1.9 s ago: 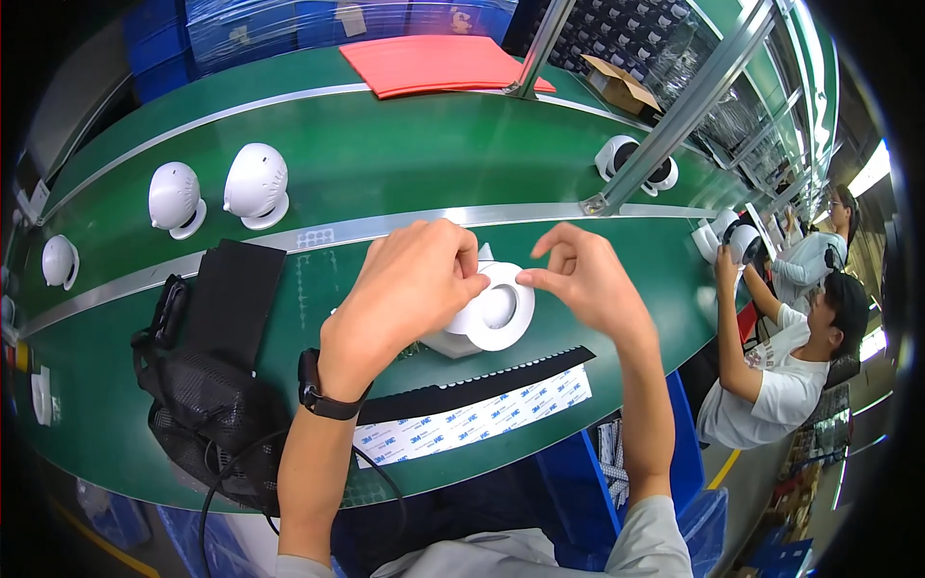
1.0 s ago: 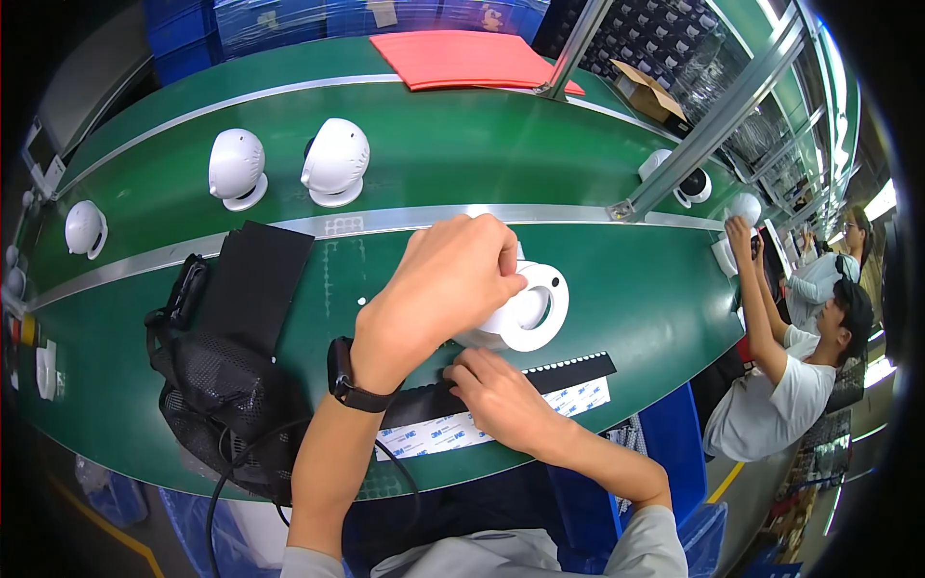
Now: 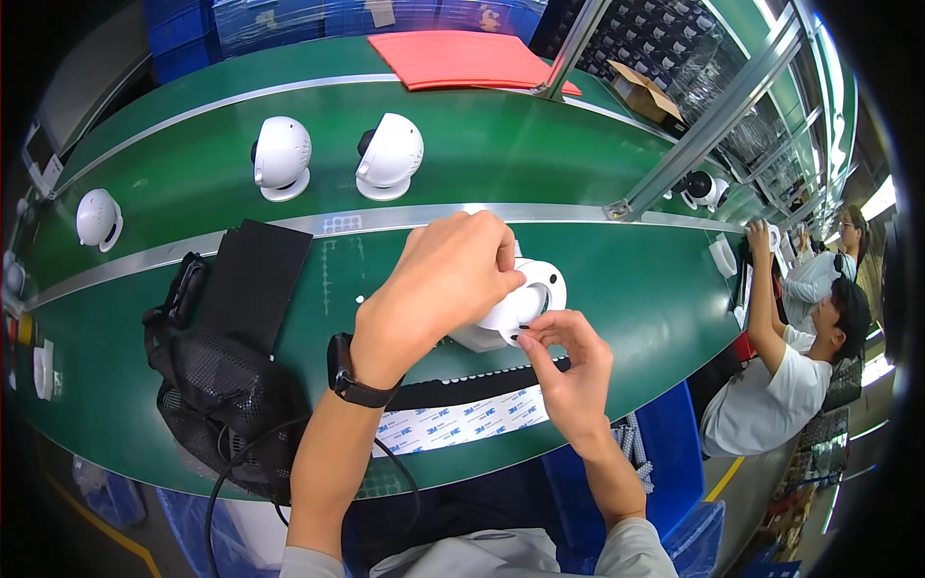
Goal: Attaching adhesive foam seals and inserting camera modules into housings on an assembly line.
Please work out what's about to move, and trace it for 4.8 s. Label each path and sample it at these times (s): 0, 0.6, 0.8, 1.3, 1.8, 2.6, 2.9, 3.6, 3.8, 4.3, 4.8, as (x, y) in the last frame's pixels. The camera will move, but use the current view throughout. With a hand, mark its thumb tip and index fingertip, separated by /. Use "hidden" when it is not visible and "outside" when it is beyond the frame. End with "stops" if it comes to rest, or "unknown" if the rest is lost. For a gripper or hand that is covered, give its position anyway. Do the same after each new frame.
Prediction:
white dome camera with black face: (515, 302) (479, 302) (465, 303) (417, 298) (389, 297) (373, 297) (367, 296) (308, 288) (273, 204) (248, 196) (250, 167)
left hand: (517, 279)/(487, 271) (493, 278)/(467, 269) (482, 279)/(459, 272) (452, 277)/(425, 271) (436, 277)/(412, 269) (403, 278)/(382, 272) (396, 276)/(379, 268) (351, 265)/(337, 248) (307, 202)/(303, 232) (289, 224)/(287, 201) (299, 227)/(279, 184)
right hand: (521, 339)/(529, 325) (495, 334)/(513, 303) (501, 327)/(524, 297) (496, 334)/(500, 332) (481, 333)/(485, 320) (440, 326)/(443, 302) (436, 310)/(447, 284) (395, 282)/(410, 269) (345, 254)/(364, 253) (303, 227)/(297, 122) (353, 147)/(361, 96)

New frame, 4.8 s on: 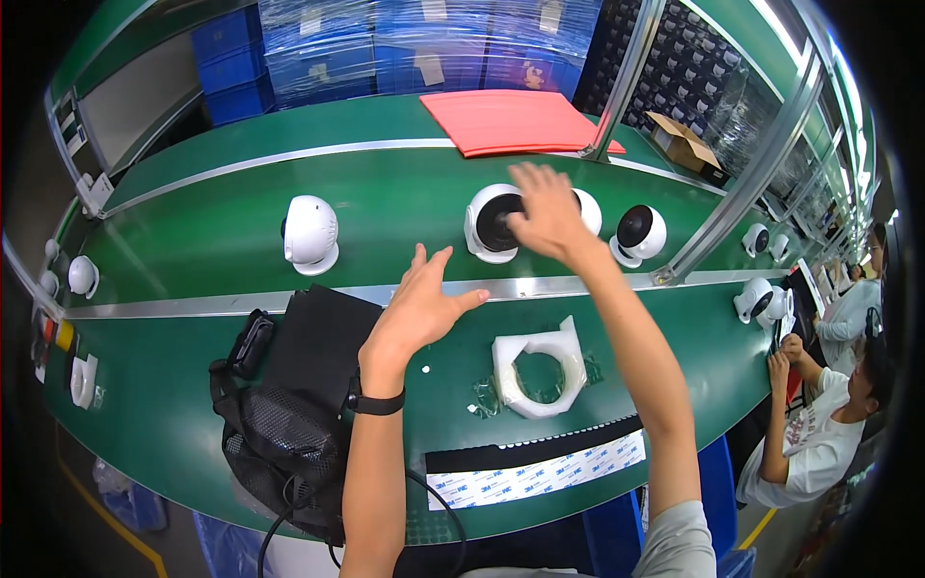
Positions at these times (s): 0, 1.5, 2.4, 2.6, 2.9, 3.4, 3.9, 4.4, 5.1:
white dome camera with black face: (584, 212) (526, 377) (432, 393) (426, 391) (423, 388) (398, 383) (380, 376) (380, 364) (375, 351)
black strip of adhesive foam pads: (536, 449) (536, 449) (526, 448) (522, 449) (497, 454) (469, 447) stops
left hand: (486, 295)/(443, 246) (518, 403)/(510, 357) (479, 404)/(451, 342) (468, 399)/(442, 337) (453, 378)/(429, 323) (432, 364)/(425, 337) (420, 352)/(419, 343) (414, 347)/(411, 339) (419, 341)/(408, 335)
right hand: (512, 217)/(517, 166) (574, 381)/(562, 329) (431, 462)/(416, 435) (422, 462)/(418, 448) (425, 455)/(422, 449) (473, 369)/(477, 359) (453, 354)/(459, 343) (445, 344)/(458, 326) (462, 338)/(468, 341)

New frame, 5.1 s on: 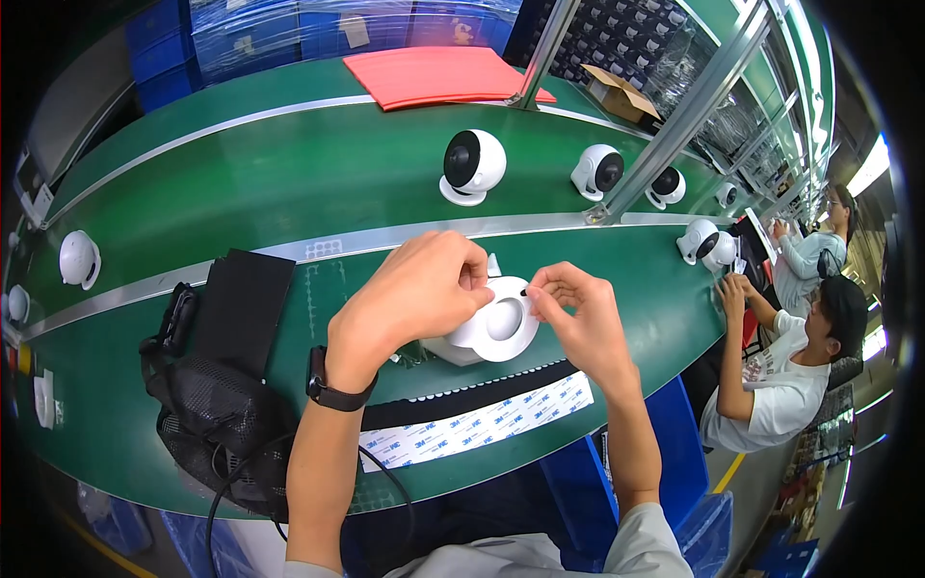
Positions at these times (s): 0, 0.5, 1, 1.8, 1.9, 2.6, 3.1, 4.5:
black strip of adhesive foam pads: (474, 396) (474, 396) (492, 389) (485, 393) (485, 394) (469, 398) stops
right hand: (528, 289)/(530, 291) (523, 286)/(531, 266) (409, 405)/(402, 394) (413, 407)/(406, 402) (413, 407)/(408, 402) (490, 347)/(495, 336) (488, 348)/(493, 333) (513, 339)/(516, 335)

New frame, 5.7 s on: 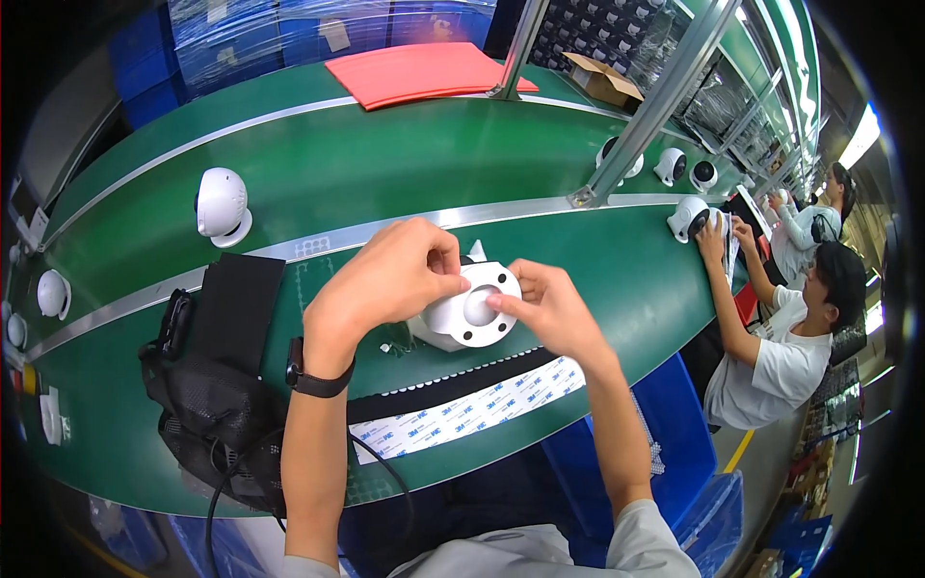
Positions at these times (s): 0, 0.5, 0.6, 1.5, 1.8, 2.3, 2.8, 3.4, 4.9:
white dome camera with black face: (471, 302) (479, 181) (472, 181) (481, 149) stops
white dome camera with black face: (221, 205) (221, 205) (221, 205) (221, 205) (296, 162) (484, 203) (539, 296) (512, 295) (494, 301)
black strip of adhesive foam pads: (462, 383) (462, 383) (462, 383) (462, 383) (462, 383) (462, 383) (462, 383) (500, 379) (496, 382)
left hand: (461, 288)/(437, 284) (490, 186)/(459, 202) (480, 185)/(467, 196) (366, 198)/(304, 172) (317, 182)/(252, 175) (480, 250)/(431, 162) (513, 292)/(494, 272) (498, 266)/(464, 235) (473, 290)/(460, 279)
right hand: (486, 294)/(494, 289) (508, 235)/(515, 229) (495, 235)/(504, 230) (386, 183)/(387, 111) (300, 191)/(300, 135) (500, 199)/(480, 166) (553, 259)/(555, 234) (423, 407)/(413, 394) (502, 289)/(506, 271)

